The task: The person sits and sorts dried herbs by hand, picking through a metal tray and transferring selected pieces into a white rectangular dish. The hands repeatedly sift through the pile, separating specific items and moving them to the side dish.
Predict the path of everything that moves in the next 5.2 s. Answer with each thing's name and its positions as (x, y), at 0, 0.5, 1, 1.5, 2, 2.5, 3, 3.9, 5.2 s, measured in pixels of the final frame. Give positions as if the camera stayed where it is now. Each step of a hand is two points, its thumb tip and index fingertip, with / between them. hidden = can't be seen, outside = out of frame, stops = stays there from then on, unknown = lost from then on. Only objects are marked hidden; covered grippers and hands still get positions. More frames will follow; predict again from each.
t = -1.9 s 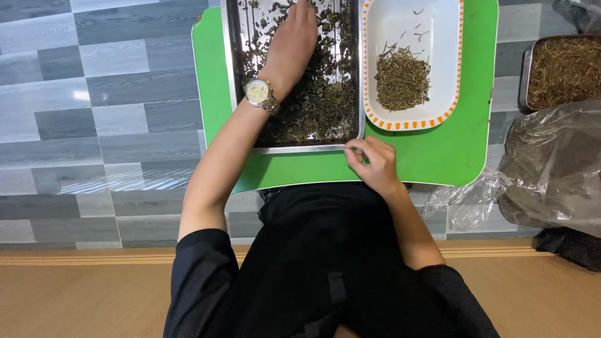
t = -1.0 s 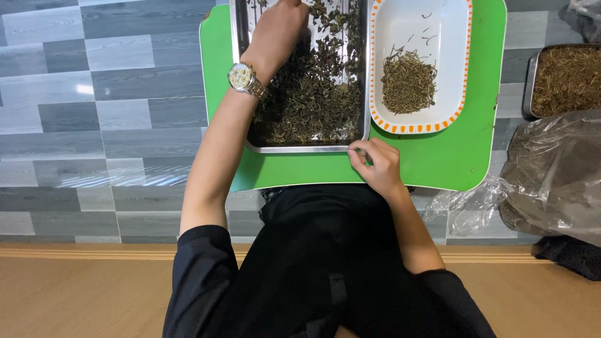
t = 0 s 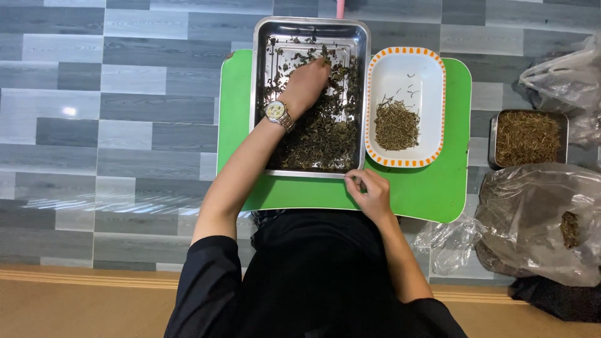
pile of dark dried herb leaves: (317, 127) (320, 128) (318, 127) (316, 130) (315, 128) (315, 128) (315, 129) (315, 129) (308, 115)
left hand: (317, 80)/(320, 80) (336, 83)/(340, 58) (318, 77)/(326, 79) (332, 115)/(338, 91) (330, 83)/(322, 80) (318, 82)/(329, 78) (354, 87)/(348, 72) (349, 108)/(346, 95) (309, 150)/(306, 143)
right hand: (347, 177)/(346, 177) (348, 177)/(347, 177) (349, 176)/(349, 177) (348, 177)/(348, 178) (349, 177)/(349, 177) (349, 176)/(349, 178) (349, 176)/(348, 178) (347, 178)/(346, 179) (358, 97)/(361, 90)

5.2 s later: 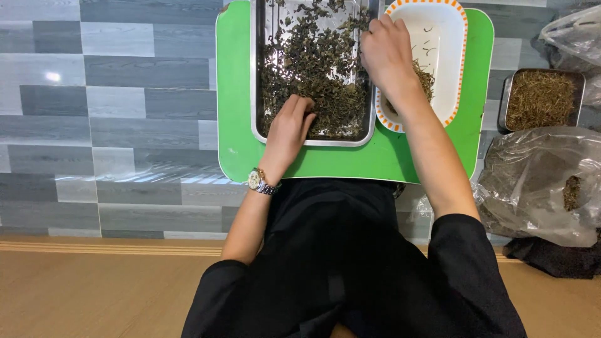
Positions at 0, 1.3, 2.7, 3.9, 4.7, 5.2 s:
left hand: (313, 114)/(311, 107) (327, 102)/(327, 97) (321, 109)/(317, 104) stops
right hand: (366, 53)/(369, 46) (355, 88)/(358, 81) (351, 55)/(350, 53) (353, 54)/(353, 48) (348, 67)/(344, 60) (415, 91)/(419, 88)

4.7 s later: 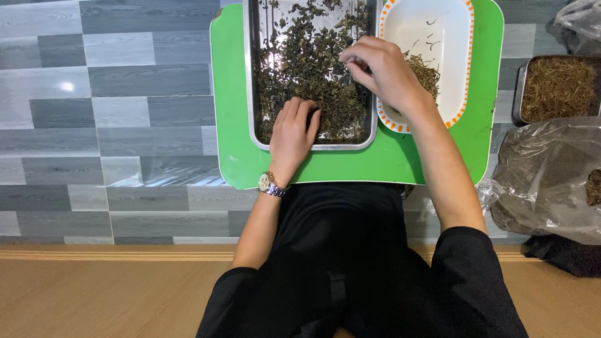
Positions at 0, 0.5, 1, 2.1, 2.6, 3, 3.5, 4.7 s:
left hand: (318, 112)/(314, 107) (318, 112)/(313, 108) (318, 113)/(313, 108) (318, 113)/(313, 108) (317, 114)/(312, 109) (320, 105)/(321, 101) (367, 97)/(369, 103) (428, 90)/(417, 96)
right hand: (345, 67)/(340, 60) (417, 88)/(422, 84) (369, 68)/(375, 64) (362, 51)/(362, 52) (341, 70)/(344, 71) (321, 103)/(325, 102) (371, 101)/(377, 102) (432, 100)/(435, 101)

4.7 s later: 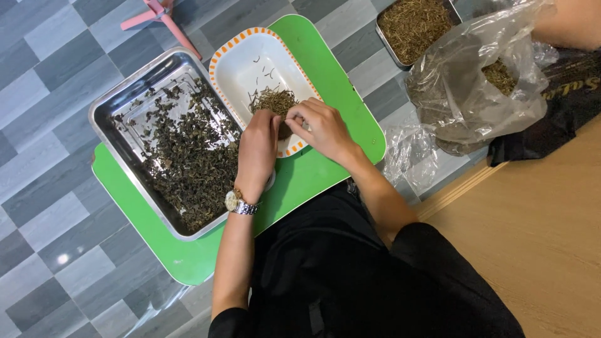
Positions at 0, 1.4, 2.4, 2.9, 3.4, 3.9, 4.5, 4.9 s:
pile of dark dried herb leaves: (188, 164) (184, 161) (188, 160) (188, 159) (186, 162) (189, 159) (180, 166) (171, 171)
left hand: (279, 116)/(277, 124) (235, 149)/(218, 144) (230, 136)/(226, 135) (219, 136)/(222, 135) (198, 131)/(199, 132) (221, 137)/(221, 136) (204, 139)/(207, 140) (201, 162)/(200, 152)
right hand: (289, 120)/(290, 120) (262, 137)/(266, 140) stops

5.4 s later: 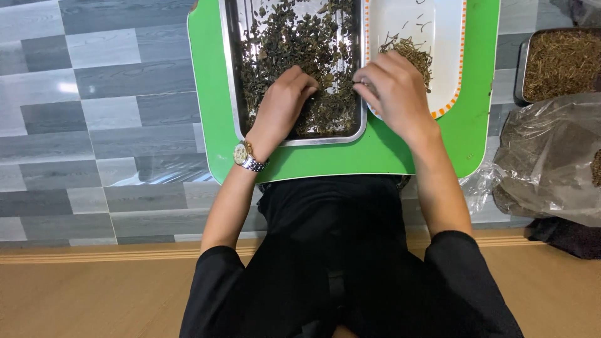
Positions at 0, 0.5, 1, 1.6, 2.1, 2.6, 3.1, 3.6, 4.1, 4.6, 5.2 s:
left hand: (314, 87)/(313, 89) (305, 99)/(313, 85) (316, 104)/(312, 90) (318, 105)/(317, 99) (309, 98)/(317, 95) (324, 96)/(323, 95) (325, 99)/(326, 91) (329, 99)/(331, 94) (320, 93)/(320, 90) (330, 90)/(328, 89) (320, 87)/(319, 85)
right hand: (353, 86)/(361, 79) (339, 85)/(340, 83) (339, 87)/(340, 84) (333, 87)/(334, 83) (332, 88)/(335, 86) (337, 93)/(337, 83) (333, 98)/(336, 86) (332, 94)/(333, 92) (358, 83)/(361, 84) (335, 88)/(337, 89) (335, 83)/(339, 86)

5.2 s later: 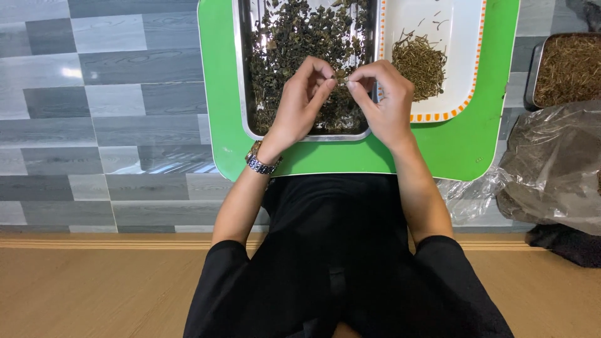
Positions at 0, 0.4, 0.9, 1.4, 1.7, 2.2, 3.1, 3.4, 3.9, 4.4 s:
left hand: (333, 81)/(332, 79) (340, 82)/(339, 80) (338, 84)/(338, 82) (314, 100)/(311, 102) (339, 91)/(340, 89) (337, 86)/(338, 86) (330, 101)/(325, 101) (325, 106)/(322, 106) (322, 101)/(317, 101) (317, 97)/(315, 95)
right hand: (349, 78)/(352, 81) (348, 79)/(350, 82) (357, 79)/(360, 82) (435, 76)/(432, 81) (430, 72)/(430, 78) (429, 68)/(424, 68) (348, 85)/(354, 81) (348, 91)/(352, 85) (338, 87)/(343, 80) (334, 90)/(340, 86)

